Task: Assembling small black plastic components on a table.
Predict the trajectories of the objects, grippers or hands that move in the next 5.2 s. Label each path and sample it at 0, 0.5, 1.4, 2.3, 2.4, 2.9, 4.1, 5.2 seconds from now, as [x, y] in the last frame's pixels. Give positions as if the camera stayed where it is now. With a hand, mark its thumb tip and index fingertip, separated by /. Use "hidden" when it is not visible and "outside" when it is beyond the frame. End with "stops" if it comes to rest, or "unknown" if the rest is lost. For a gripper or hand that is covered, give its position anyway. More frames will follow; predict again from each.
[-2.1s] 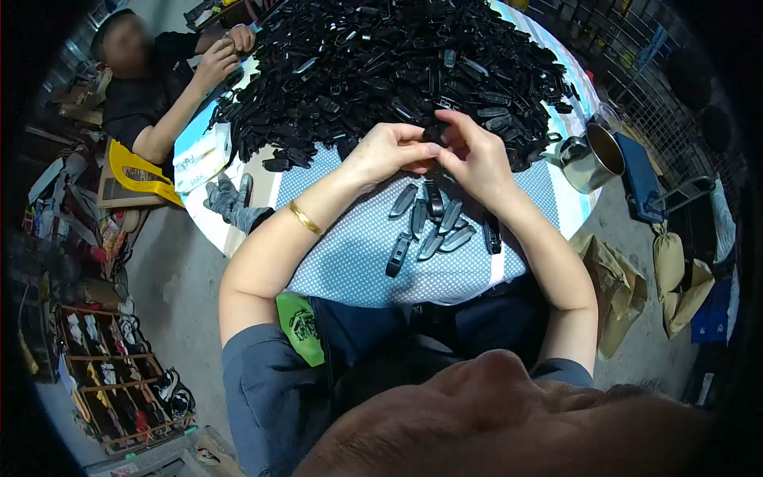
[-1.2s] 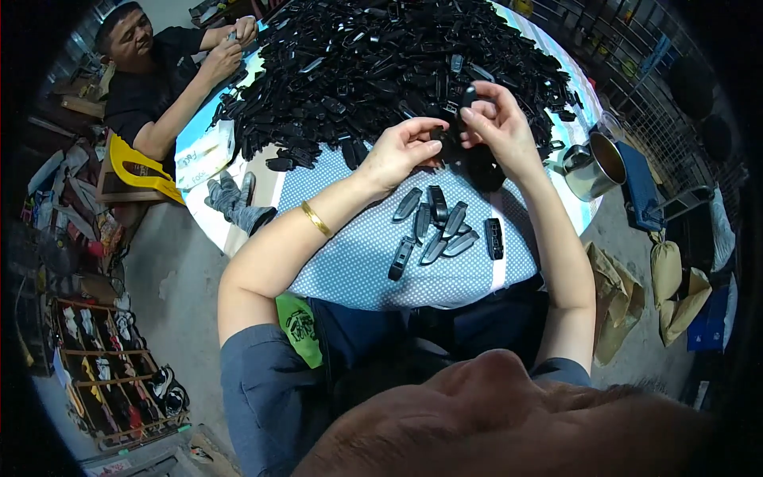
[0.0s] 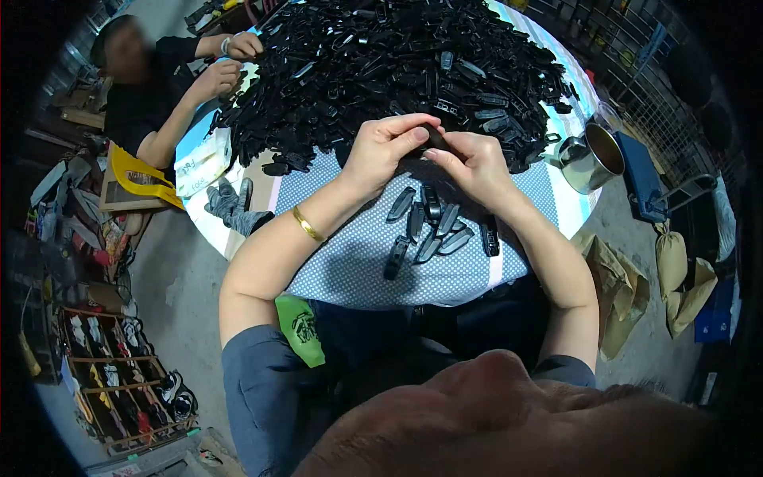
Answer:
glossy oval plastic buckle: [415, 221] [418, 225] [429, 241] stops
glossy oval plastic buckle: [447, 219] [454, 222] [467, 230] stops
black oval plastic shell: [434, 138] [447, 190] hidden hidden hidden hidden hidden hidden
black oval plastic shell: hidden hidden [477, 71] [441, 133] [444, 136] [441, 142] [438, 212] [438, 212]
left hand: [423, 130]/[436, 121] [456, 199]/[459, 184] [418, 169]/[425, 145] [429, 138]/[432, 117] [432, 137]/[435, 118] [428, 135]/[440, 124] [436, 138]/[431, 135] [420, 122]/[420, 99]
right hand: [426, 157]/[433, 141] [487, 182]/[492, 158] [473, 65]/[479, 57] [441, 148]/[445, 128] [440, 149]/[446, 129] [432, 162]/[440, 149] [444, 130]/[429, 114] [424, 135]/[428, 114]

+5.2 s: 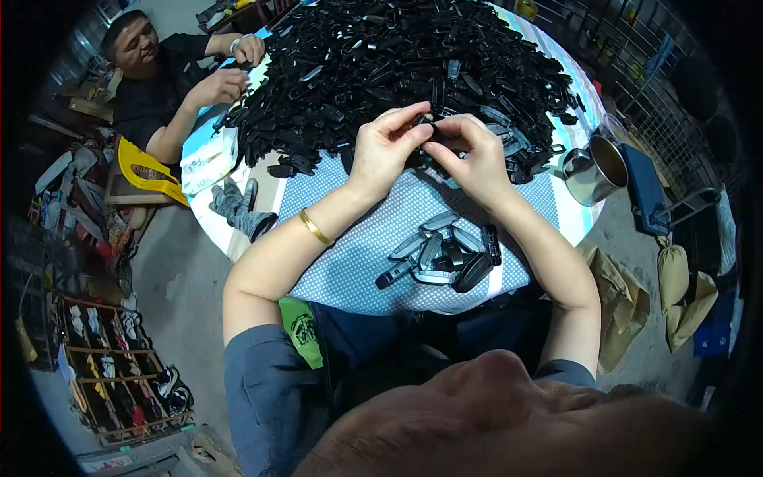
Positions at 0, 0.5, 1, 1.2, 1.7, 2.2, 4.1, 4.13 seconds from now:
black oval plastic shell: [432, 126] [438, 138] [448, 215] [474, 225] stops
black oval plastic shell: hidden hidden hidden hidden [468, 104] [433, 124] [441, 209] [441, 209]
left hand: [424, 130]/[426, 107] [423, 128]/[437, 118] [458, 193]/[463, 181] [458, 182]/[453, 163] [425, 132]/[427, 120] [426, 133]/[427, 114] [432, 168]/[438, 157] [434, 173]/[440, 162]
right hand: [429, 144]/[433, 123] [424, 155]/[430, 146] [498, 90]/[502, 89] [483, 91]/[496, 95] [462, 113]/[463, 95] [443, 140]/[437, 116] [472, 123]/[473, 116] [474, 119]/[474, 112]

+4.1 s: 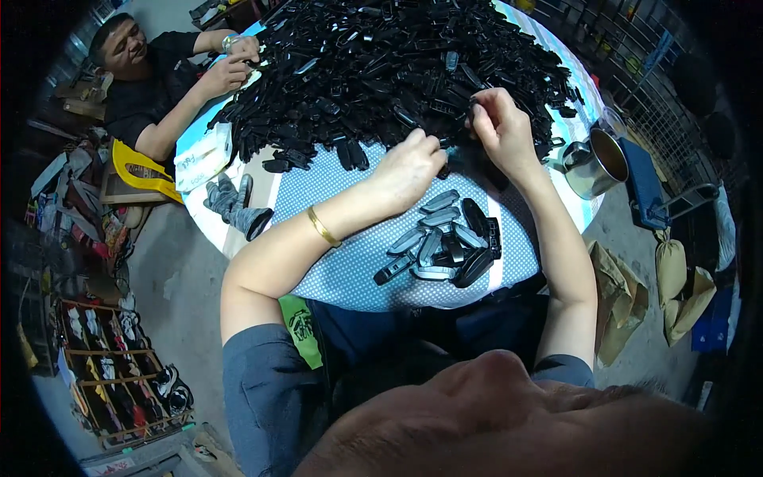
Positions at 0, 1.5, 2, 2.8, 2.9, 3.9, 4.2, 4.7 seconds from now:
black oval plastic shell: [471, 118] [432, 128] [418, 185] [417, 203] stops
left hand: [432, 166]/[438, 155] [419, 118]/[433, 109] [430, 173]/[427, 163] [427, 127]/[426, 122] [424, 123]/[427, 122] [415, 119]/[416, 99] [418, 124]/[417, 101] [409, 111]/[421, 100]
right hand: [472, 111]/[472, 104] [427, 145]/[432, 136] [467, 198]/[456, 172] [461, 80]/[460, 71] [463, 79]/[463, 70] [425, 129]/[427, 101] [425, 130]/[428, 106] [415, 142]/[420, 135]

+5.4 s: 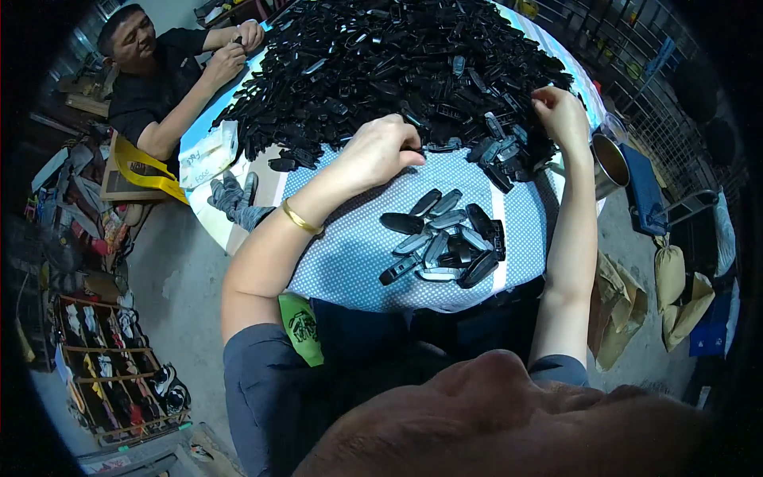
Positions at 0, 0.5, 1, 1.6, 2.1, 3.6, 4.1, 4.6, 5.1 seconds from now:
black plastic buckle with open underside: [398, 270] [398, 270] [398, 270] [398, 270] [398, 270] [399, 277] [402, 292] stops
black oval plastic buckle: [478, 268] [478, 268] [478, 268] [478, 268] [478, 268] [483, 284] hidden hidden hidden
black oval plastic shell: [479, 221] [479, 221] [479, 221] [479, 221] [479, 221] [491, 234] hidden hidden hidden
black oval plastic shell: [402, 223] [402, 223] [402, 223] [402, 223] [402, 223] [409, 252] [424, 273] stops
black oval plastic shell: hidden hidden [452, 74] [445, 117] [437, 120] hidden hidden hidden hidden
black oval plastic shell: hidden hidden hidden hidden hidden hidden hidden [524, 164] [448, 143]
left hand: [421, 163]/[415, 149] [417, 159]/[416, 145] [424, 125]/[429, 115] [434, 136]/[433, 108] [427, 127]/[430, 109] [481, 247]/[495, 213] [497, 259]/[512, 229] [442, 194]/[438, 161] [433, 175]/[432, 157]
right hand: [536, 102]/[535, 93] [445, 68]/[450, 57] [451, 76]/[449, 60] [448, 129]/[450, 99] [444, 139]/[441, 111] [477, 173]/[507, 123] [453, 165]/[470, 110] [531, 174]/[529, 162] [456, 144]/[437, 117]

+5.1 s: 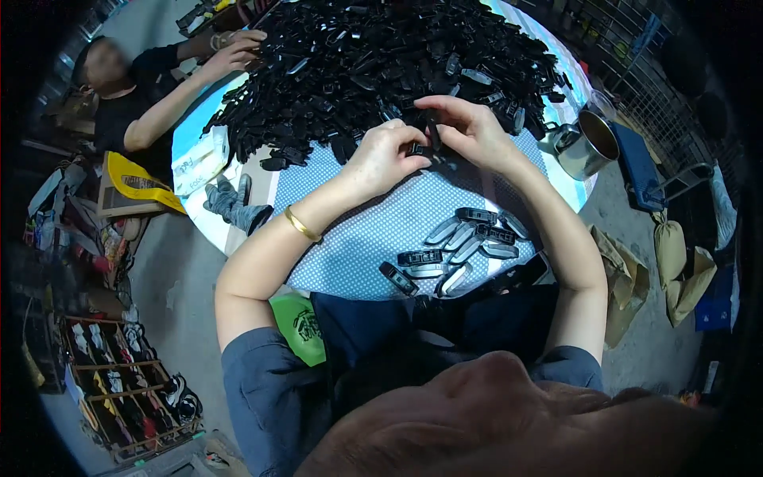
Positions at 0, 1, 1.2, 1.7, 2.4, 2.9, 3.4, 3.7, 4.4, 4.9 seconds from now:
black oval plastic shell: [433, 129] [420, 128] [416, 136] [428, 204] stops
black oval plastic shell: hidden hidden hidden hidden [467, 89] [441, 109] [427, 124] [433, 118] [424, 127] [427, 187]
left hand: [421, 162]/[419, 145] [408, 130]/[416, 117] [404, 130]/[416, 117] [433, 180]/[431, 170] [414, 121]/[413, 112] [418, 130]/[427, 114] [416, 129]/[421, 110] [417, 116]/[422, 101] [413, 119]/[422, 109] [439, 153]/[435, 130]
right hand: [441, 130]/[421, 105] [423, 142]/[429, 131] [414, 156]/[416, 146] [464, 102]/[452, 82] [470, 94]/[460, 75] [441, 117]/[433, 99] [435, 118]/[428, 119] [427, 128]/[432, 119] [424, 145]/[424, 142] [458, 87]/[449, 72]

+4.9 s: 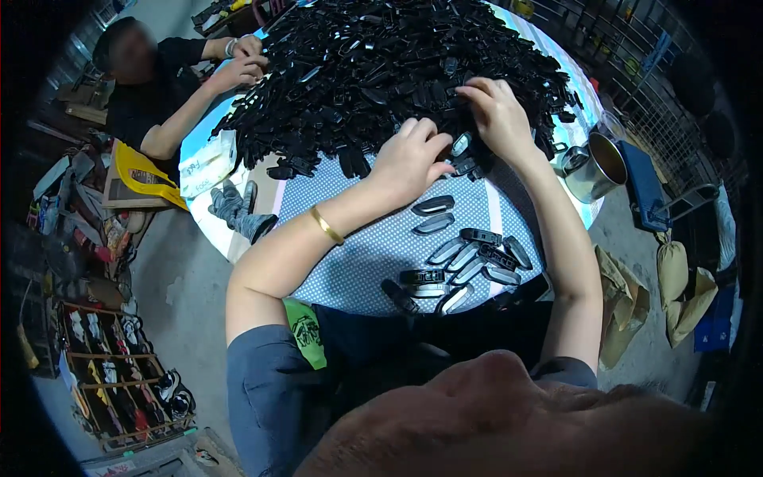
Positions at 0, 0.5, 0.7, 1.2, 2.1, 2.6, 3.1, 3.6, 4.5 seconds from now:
black oval plastic shell: hidden hidden hidden hidden [442, 125] [426, 132] [431, 140] [432, 150] hidden
left hand: [448, 171]/[445, 148] [447, 169]/[443, 147] [445, 167]/[438, 151] [444, 164]/[440, 148] [412, 131]/[415, 122] [421, 148]/[418, 127] [422, 144]/[424, 127] [424, 149]/[436, 136] [441, 151]/[445, 148]
right hand: [470, 104]/[463, 89] [397, 21]/outside [389, 28]/[403, 6] [437, 77]/[433, 56] [443, 134]/[444, 126] [434, 148]/[435, 121] [431, 156]/[436, 134] [435, 168]/[437, 163] [446, 157]/[442, 133]

